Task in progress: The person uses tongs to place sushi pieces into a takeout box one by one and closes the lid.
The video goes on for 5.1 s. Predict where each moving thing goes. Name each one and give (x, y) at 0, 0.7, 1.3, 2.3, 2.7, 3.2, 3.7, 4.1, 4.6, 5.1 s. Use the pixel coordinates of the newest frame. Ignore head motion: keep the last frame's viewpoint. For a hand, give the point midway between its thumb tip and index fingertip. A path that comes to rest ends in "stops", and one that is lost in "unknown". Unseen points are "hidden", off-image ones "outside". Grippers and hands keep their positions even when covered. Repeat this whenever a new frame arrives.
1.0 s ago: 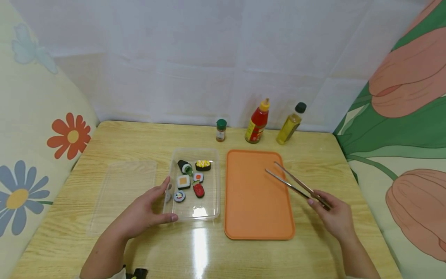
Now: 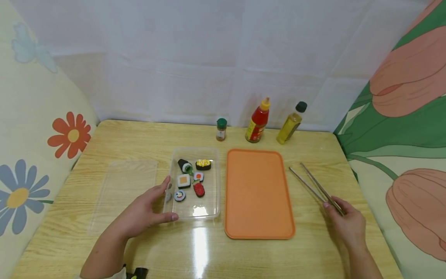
right hand: (312, 199) (307, 203) (310, 200) (268, 187) (249, 187) (227, 188) (202, 195) (178, 199) (146, 205) (125, 216)

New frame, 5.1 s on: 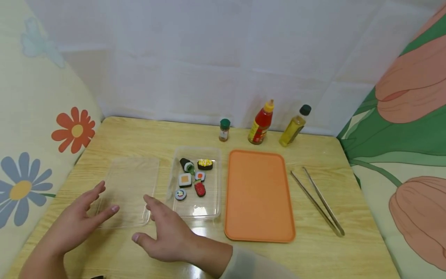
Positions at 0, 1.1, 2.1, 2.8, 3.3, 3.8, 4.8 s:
clear plastic lid: (128, 191) (128, 192) (118, 187) (118, 183) (125, 183) (140, 180) (187, 177)
left hand: (100, 193) (90, 196) (61, 183) (70, 181) (73, 174) (93, 164) (147, 164)
right hand: (126, 213) (123, 211) (131, 200) (145, 192) (152, 193) (164, 183) (199, 177)

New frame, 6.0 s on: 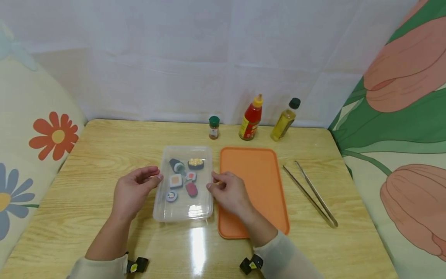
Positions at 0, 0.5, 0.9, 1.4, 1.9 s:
left hand: (147, 171) (147, 173) (150, 195) (152, 193) (150, 188)
right hand: (197, 178) (196, 178) (194, 190) (196, 189) (198, 184)

